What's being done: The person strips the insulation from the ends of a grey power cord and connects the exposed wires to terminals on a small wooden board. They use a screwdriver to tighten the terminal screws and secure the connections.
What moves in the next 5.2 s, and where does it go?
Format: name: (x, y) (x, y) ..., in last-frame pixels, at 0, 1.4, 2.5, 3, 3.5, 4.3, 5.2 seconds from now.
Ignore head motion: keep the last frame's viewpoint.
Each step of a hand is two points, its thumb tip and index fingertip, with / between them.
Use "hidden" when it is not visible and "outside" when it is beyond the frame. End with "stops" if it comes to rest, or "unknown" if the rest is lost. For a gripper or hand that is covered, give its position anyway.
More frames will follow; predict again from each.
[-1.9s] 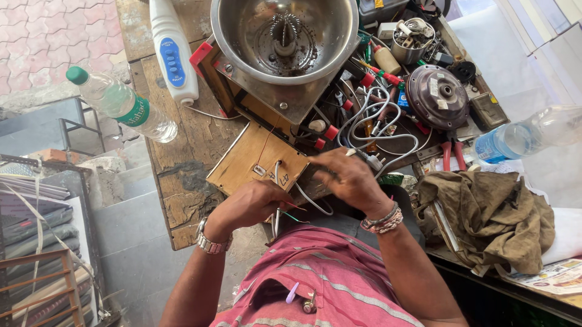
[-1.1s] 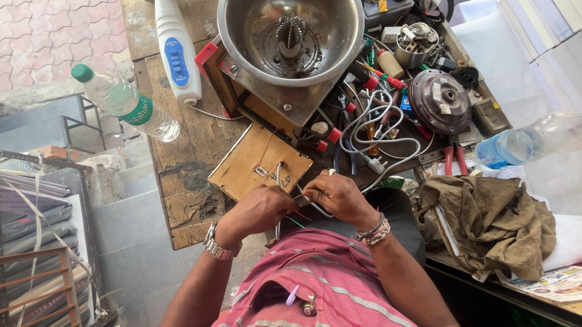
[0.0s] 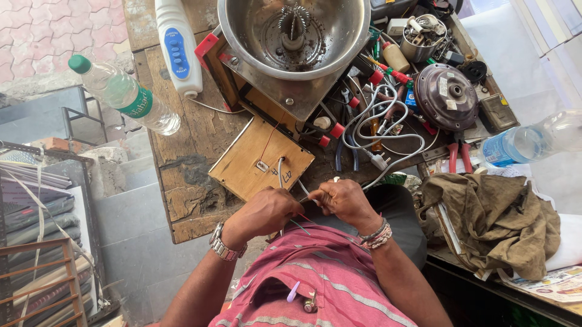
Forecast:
left hand: (293, 216)/(300, 213) (292, 181)/(296, 179) (296, 187)/(296, 181) (299, 188)/(300, 180) (298, 187)/(300, 181) (298, 183)/(300, 175) (293, 178)/(294, 170)
right hand: (312, 194)/(317, 200) (324, 174)/(322, 161) (311, 182)/(308, 174) (310, 177)/(313, 183) (307, 179)/(312, 181) (308, 179)/(311, 178) (314, 171)/(313, 160)

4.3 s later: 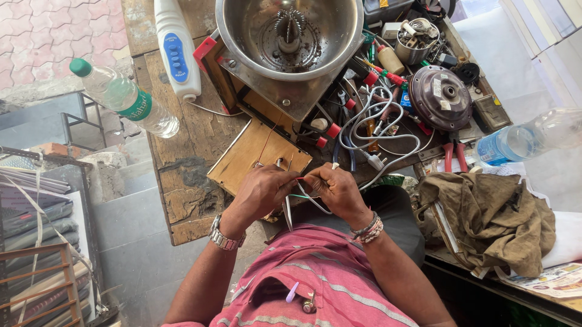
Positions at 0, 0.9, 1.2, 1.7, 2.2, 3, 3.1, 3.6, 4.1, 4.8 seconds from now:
right hand: (306, 180)/(309, 179) (312, 173)/(310, 161) (314, 173)/(313, 166) (323, 172)/(311, 168) (323, 179)/(314, 176) (317, 173)/(318, 166) (315, 174)/(317, 167) (312, 173)/(317, 170) (317, 171)/(315, 167) (311, 177)/(314, 174)

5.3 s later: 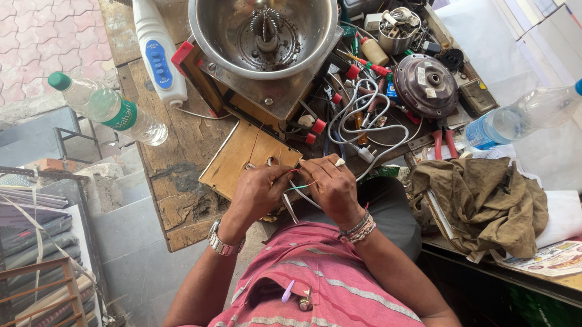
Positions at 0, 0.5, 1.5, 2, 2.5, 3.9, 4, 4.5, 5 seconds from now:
grey power cord: (300, 193) (301, 194) (301, 194) (301, 195) (305, 197) (292, 184) (293, 186) (291, 176) (295, 174)
left hand: (290, 176)/(290, 169) (291, 179)/(294, 173) (291, 180)/(293, 173) (293, 182)/(294, 175) (300, 179)/(299, 174) (276, 155)/(274, 152) (273, 157)/(273, 156) (267, 146)/(267, 148) (269, 152)/(271, 153)
right hand: (300, 171)/(302, 161) (303, 170)/(301, 160) (302, 175)/(302, 164) (304, 174)/(303, 166) (307, 174)/(306, 168) (352, 211)/(354, 201) (364, 221)/(366, 212) (421, 221)/(427, 216) (440, 206)/(444, 199)

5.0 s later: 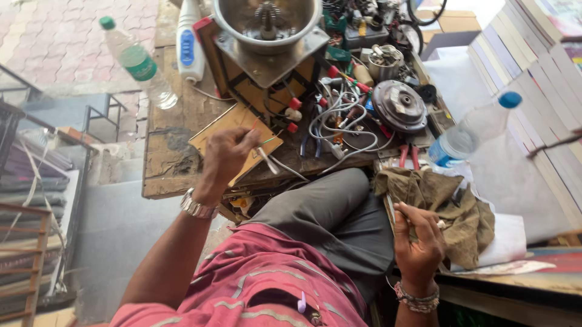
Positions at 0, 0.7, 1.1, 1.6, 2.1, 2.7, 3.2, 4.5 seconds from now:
grey power cord: (276, 162) (276, 185) (290, 203) (285, 200) (282, 200) (272, 197) stops
small wooden board with switch: (235, 138) (235, 138) (235, 138) (235, 138) (234, 140) (221, 131) stops
left hand: (257, 134)/(258, 138) (267, 155)/(266, 144) (216, 185)/(223, 188) (223, 199)/(228, 208) (231, 180)/(235, 184) (214, 158)/(218, 161) stops
right hand: (397, 210)/(401, 203) (276, 172)/(279, 159) (279, 180)/(279, 177) (274, 178)/(276, 173) (273, 176)/(272, 169) (261, 165)/(258, 159) (255, 168)/(252, 161) (251, 166)/(249, 160)

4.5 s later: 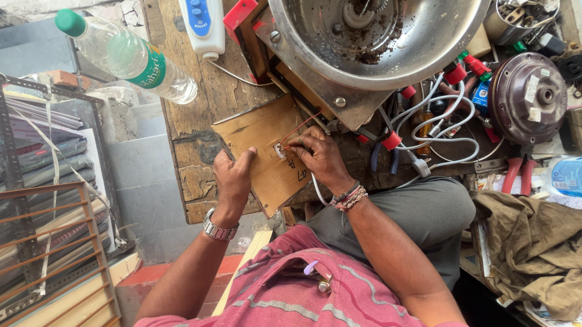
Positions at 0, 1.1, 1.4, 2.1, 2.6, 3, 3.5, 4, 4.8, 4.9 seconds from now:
left hand: (250, 149)/(252, 148) (250, 148)/(253, 145) (250, 148)/(252, 146) (250, 147)/(252, 145) (252, 147)/(252, 146) (250, 147)/(252, 146) (249, 147)/(252, 148) (249, 147)/(251, 148) (240, 150)/(241, 146) (238, 152)/(239, 146)
right hand: (292, 149)/(290, 143) (289, 150)/(289, 145) (286, 149)/(287, 145) (284, 152)/(286, 146) (293, 157)/(295, 148) (291, 151)/(291, 146) (286, 149)/(286, 145) (284, 149)/(285, 144) (276, 152)/(279, 147) (276, 152)/(279, 146)

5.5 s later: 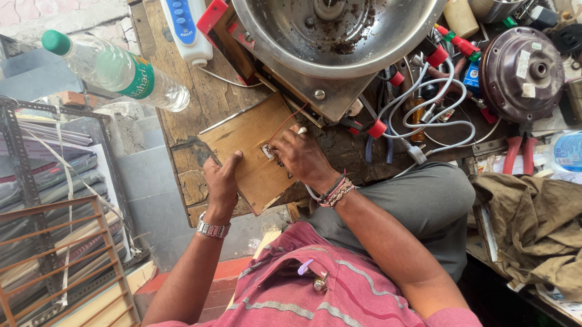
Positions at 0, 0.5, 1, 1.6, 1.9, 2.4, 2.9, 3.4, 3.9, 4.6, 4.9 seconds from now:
grey power cord: (309, 192) (313, 186) (315, 185) (318, 186) (319, 189) (320, 186) (317, 183) (317, 182) (331, 155) (334, 167) (314, 189)
left hand: (238, 153)/(237, 149) (242, 147)/(245, 149) (245, 144)/(247, 149) (248, 143)/(248, 143) (246, 145)/(246, 144) (245, 145)/(246, 143) (242, 148)/(244, 143) (242, 149)/(245, 145) (242, 148)/(244, 144) (234, 154)/(235, 146) (235, 154)/(234, 147)
right hand: (280, 155)/(274, 145) (278, 149)/(276, 141) (278, 148)/(285, 144) (286, 147)/(285, 138) (285, 147)/(290, 140) (282, 147)/(285, 138) (277, 145)/(277, 140) (277, 145)/(276, 137) (276, 143)/(274, 138) (279, 155)/(278, 144) (281, 150)/(283, 129)

